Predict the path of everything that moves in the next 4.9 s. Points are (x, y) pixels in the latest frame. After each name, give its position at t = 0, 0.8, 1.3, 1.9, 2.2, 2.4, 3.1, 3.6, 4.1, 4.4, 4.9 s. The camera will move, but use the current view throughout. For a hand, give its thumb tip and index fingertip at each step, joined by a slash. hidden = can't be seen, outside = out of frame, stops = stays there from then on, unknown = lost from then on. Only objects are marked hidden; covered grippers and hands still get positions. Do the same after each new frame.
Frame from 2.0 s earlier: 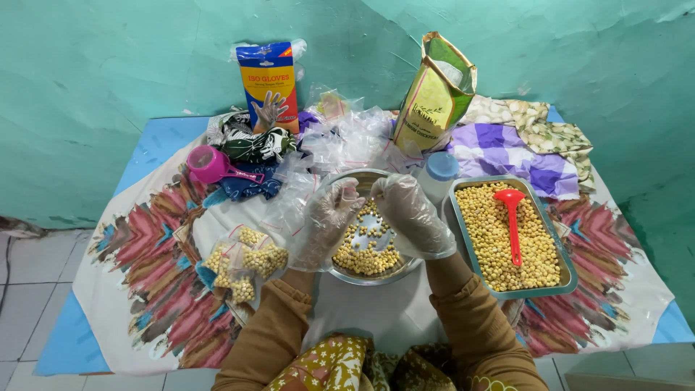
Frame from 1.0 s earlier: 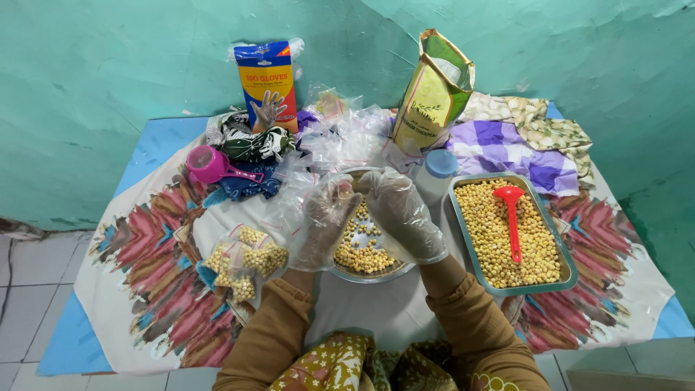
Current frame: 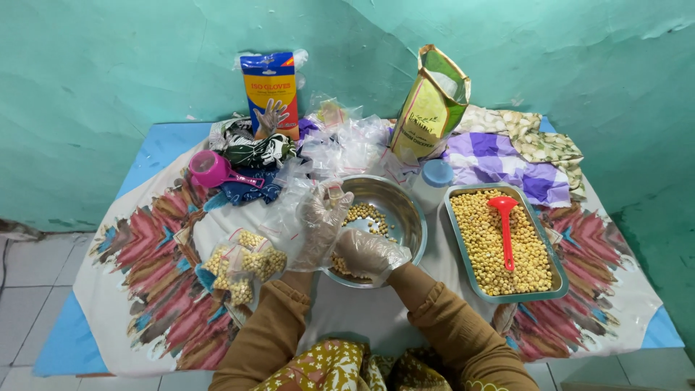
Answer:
small clear zip bag of soybeans: (333, 197) (358, 214) (358, 214) (351, 197) (350, 196) (349, 196) (363, 210) (358, 200) (352, 192) (355, 195) (361, 208)
left hand: (354, 194)/(343, 184) (376, 231)/(379, 213) (376, 233)/(372, 223) (370, 203)/(368, 185) (369, 202)/(366, 184) (369, 202)/(367, 185) (385, 231)/(383, 223) (377, 209)/(374, 194) (364, 195)/(356, 180) (373, 198)/(369, 179) (389, 227)/(382, 215)
right hand: (334, 234)/(340, 229) (371, 221)/(366, 218) (369, 215)/(354, 211) (363, 265)/(359, 250) (350, 253)/(349, 243) (360, 238)/(359, 231) (374, 206)/(366, 200) (377, 217)/(376, 209) (345, 273)/(334, 254) (341, 253)/(336, 245) (368, 208)/(365, 200)

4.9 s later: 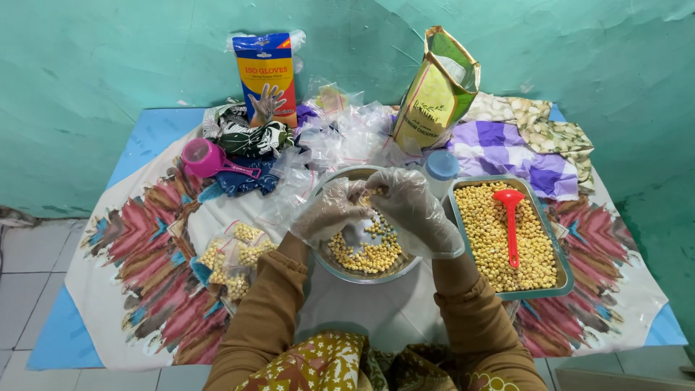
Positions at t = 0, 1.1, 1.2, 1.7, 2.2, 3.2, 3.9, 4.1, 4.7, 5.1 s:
small clear zip bag of soybeans: (361, 200) (362, 182) (365, 181) (368, 177) (370, 182) (369, 184) (368, 181) (369, 176) stops
left hand: (390, 220)/(383, 208) (384, 191)/(378, 185) (382, 187)/(378, 181) (374, 182)/(374, 177) (375, 185)/(370, 178) (372, 187)/(366, 179) (369, 185)/(366, 174) (365, 183)/(362, 175) (373, 184)/(372, 175) (381, 180)/(379, 176)
right hand: (368, 199)/(365, 191) (371, 180)/(368, 178) (374, 178)/(370, 175) (368, 183)/(370, 163) (373, 191)/(373, 179) (368, 190)/(368, 176) (373, 187)/(373, 160) (370, 190)/(369, 160) (377, 187)/(373, 169) (375, 186)/(371, 159)

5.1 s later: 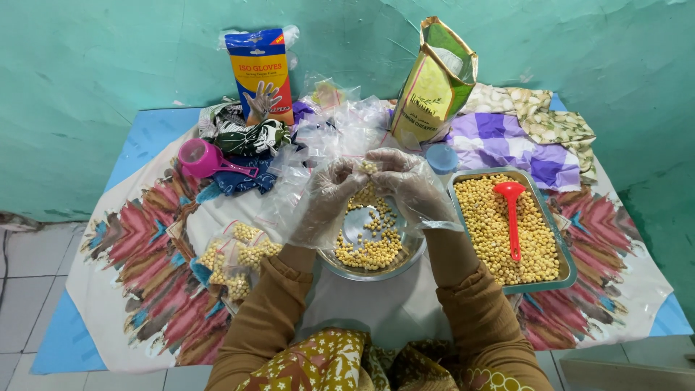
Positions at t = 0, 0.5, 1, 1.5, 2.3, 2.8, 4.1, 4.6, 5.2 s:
small clear zip bag of soybeans: (367, 172) (364, 174) (364, 175) (369, 189) (343, 203) (243, 223) (240, 228) (209, 227) (209, 227)
left hand: (378, 175)/(376, 171) (377, 178)/(378, 174) (371, 179)/(368, 174) (378, 174)/(382, 177) (341, 190)/(347, 186) (241, 206)/(248, 200) (237, 205)/(240, 196) (333, 160)/(332, 152) (335, 148)/(335, 144)
right hand: (373, 181)/(368, 154) (367, 181)/(368, 155) (370, 181)/(370, 161) (374, 180)/(371, 162) (345, 184)/(345, 184) (262, 211)/(270, 208) (249, 197)/(255, 190) (331, 150)/(335, 141) (347, 140)/(339, 135)

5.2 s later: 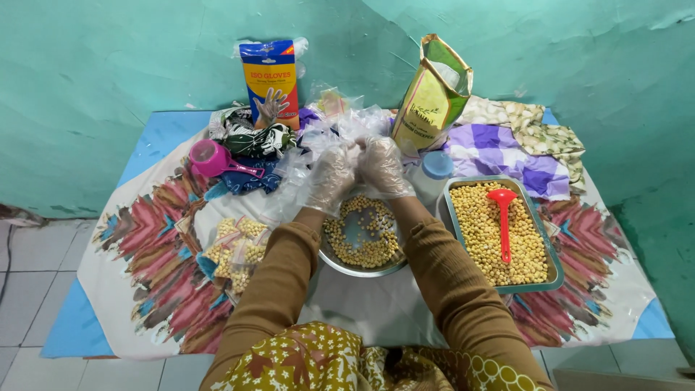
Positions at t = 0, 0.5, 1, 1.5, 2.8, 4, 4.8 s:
small clear zip bag of soybeans: (357, 150) (352, 189) (353, 192) (354, 190) (347, 204) (337, 191) (352, 203)
left hand: (352, 159)/(352, 156) (356, 188)/(347, 183) (353, 190)/(349, 188) (353, 192)/(351, 186) (367, 206)/(357, 180) (352, 191)/(342, 179) (357, 210)/(352, 194)
right hand: (362, 152)/(354, 147) (364, 185)/(351, 173) (353, 187)/(354, 179) (356, 182)/(360, 172) (348, 195)/(341, 190) (354, 262)/(347, 244) (368, 203)/(364, 196)

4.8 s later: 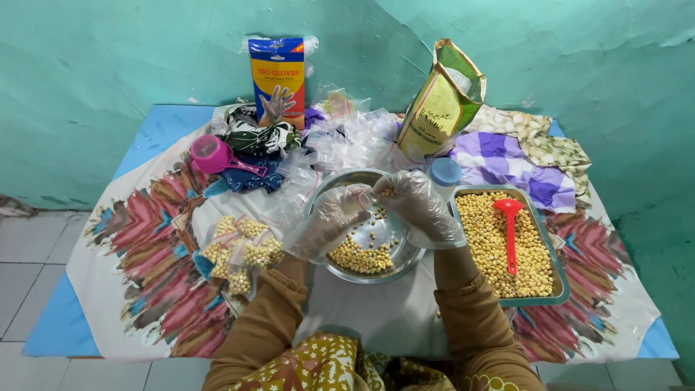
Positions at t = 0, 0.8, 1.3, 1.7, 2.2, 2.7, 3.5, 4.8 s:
small clear zip bag of soybeans: (357, 203) (368, 193) (363, 200) (364, 202) (363, 208) (358, 191) (355, 192) (364, 208)
left hand: (362, 210)/(358, 194) (381, 207)/(385, 183) (377, 213)/(383, 191) (373, 218)/(385, 194) (374, 225)/(383, 210) (367, 201)/(374, 178) (367, 202)/(371, 180) (375, 232)/(381, 222)
right hand: (373, 204)/(369, 196) (372, 234)/(374, 225) (348, 248)/(348, 241) (368, 236)/(363, 235) (373, 209)/(367, 207) (363, 235)/(368, 223) (352, 238)/(350, 225) (365, 211)/(362, 209)

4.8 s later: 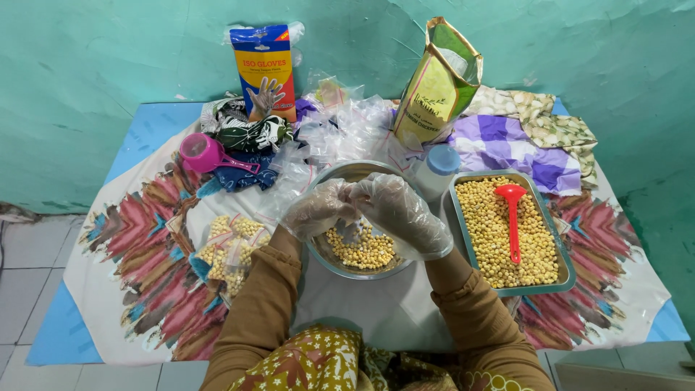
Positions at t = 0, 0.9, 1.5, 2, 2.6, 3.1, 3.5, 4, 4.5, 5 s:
small clear zip bag of soybeans: (350, 201) (347, 183) (356, 198) (355, 199) (343, 185) (343, 183) (352, 189) (357, 200) (355, 188) (351, 182)
left hand: (362, 226)/(369, 215) (360, 179)/(360, 169) (369, 220)/(373, 202) (377, 221)/(365, 206) (359, 181)/(357, 164) (361, 182)/(358, 166) (370, 199)/(371, 179) (372, 219)/(372, 207) (368, 197)/(371, 180) (363, 184)/(364, 169)
right hand: (355, 203)/(351, 202) (365, 257)/(361, 249) (367, 198)/(362, 192) (361, 194)/(354, 192) (359, 255)/(343, 231) (341, 242)/(339, 235) (362, 210)/(353, 205) (363, 200)/(355, 192) (378, 196)/(377, 192) (350, 257)/(349, 239)

